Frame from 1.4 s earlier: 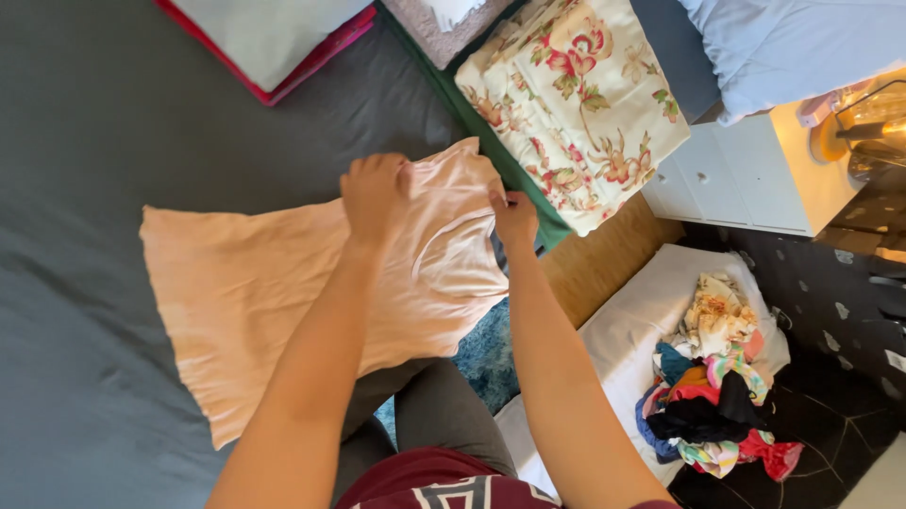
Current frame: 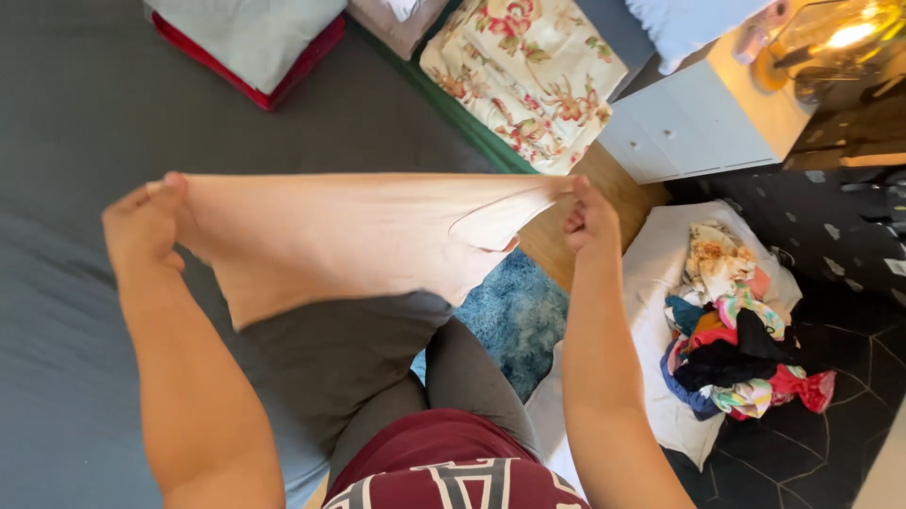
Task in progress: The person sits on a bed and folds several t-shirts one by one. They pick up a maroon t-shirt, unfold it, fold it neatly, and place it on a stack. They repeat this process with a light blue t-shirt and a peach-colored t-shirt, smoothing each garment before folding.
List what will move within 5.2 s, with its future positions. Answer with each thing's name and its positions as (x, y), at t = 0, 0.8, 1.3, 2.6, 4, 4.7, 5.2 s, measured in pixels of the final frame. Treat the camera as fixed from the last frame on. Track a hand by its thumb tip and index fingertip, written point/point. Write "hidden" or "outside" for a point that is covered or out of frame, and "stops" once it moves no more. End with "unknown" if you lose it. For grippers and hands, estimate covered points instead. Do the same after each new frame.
peach t-shirt: (365, 238) (342, 190) (349, 209) (343, 203) (356, 258) (348, 249) (352, 247)
left hand: (176, 179)/(168, 185) (200, 252)/(199, 256) (244, 248)/(240, 240) (355, 203)/(353, 191) (307, 265)/(309, 257) (436, 246)/(415, 242) (341, 217)/(335, 212)
right hand: (584, 176)/(580, 190) (519, 255)/(527, 260) (473, 244)/(474, 229) (501, 193)/(509, 182) (521, 234)/(523, 233) (496, 249)/(509, 231) (520, 205)/(530, 201)

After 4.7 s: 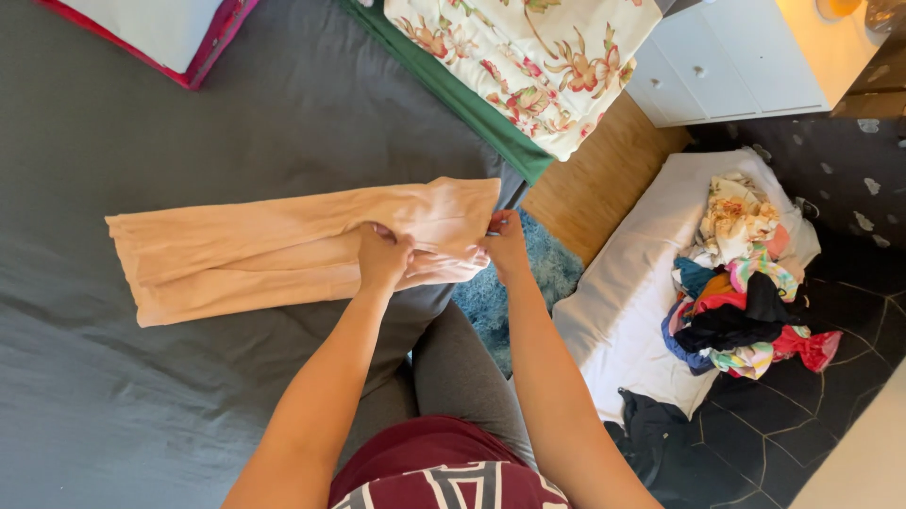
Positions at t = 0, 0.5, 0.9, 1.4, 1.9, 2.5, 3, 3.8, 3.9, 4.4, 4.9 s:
peach t-shirt: (311, 249) (313, 254) (325, 266) (339, 263) (324, 259) (323, 257) (324, 259) (329, 259) (333, 260) (398, 247) (399, 232)
left hand: (413, 239)/(389, 234) (295, 220)/(287, 215) (203, 251)/(192, 223) (188, 264)/(166, 294) (339, 241)/(370, 251) (238, 212)/(261, 220) (144, 233)/(137, 226) (184, 258)/(168, 274) (203, 262)/(189, 263) (328, 263)/(308, 238) (289, 213)/(285, 232)
right hand: (482, 238)/(496, 215) (508, 187)/(520, 181) (515, 198)/(520, 186) (505, 207)/(535, 184) (484, 213)/(494, 209) (495, 210)/(503, 207) (496, 216)/(499, 213) (406, 264)/(411, 229) (402, 267)/(404, 236) (383, 242)/(401, 213) (352, 228)/(372, 217)

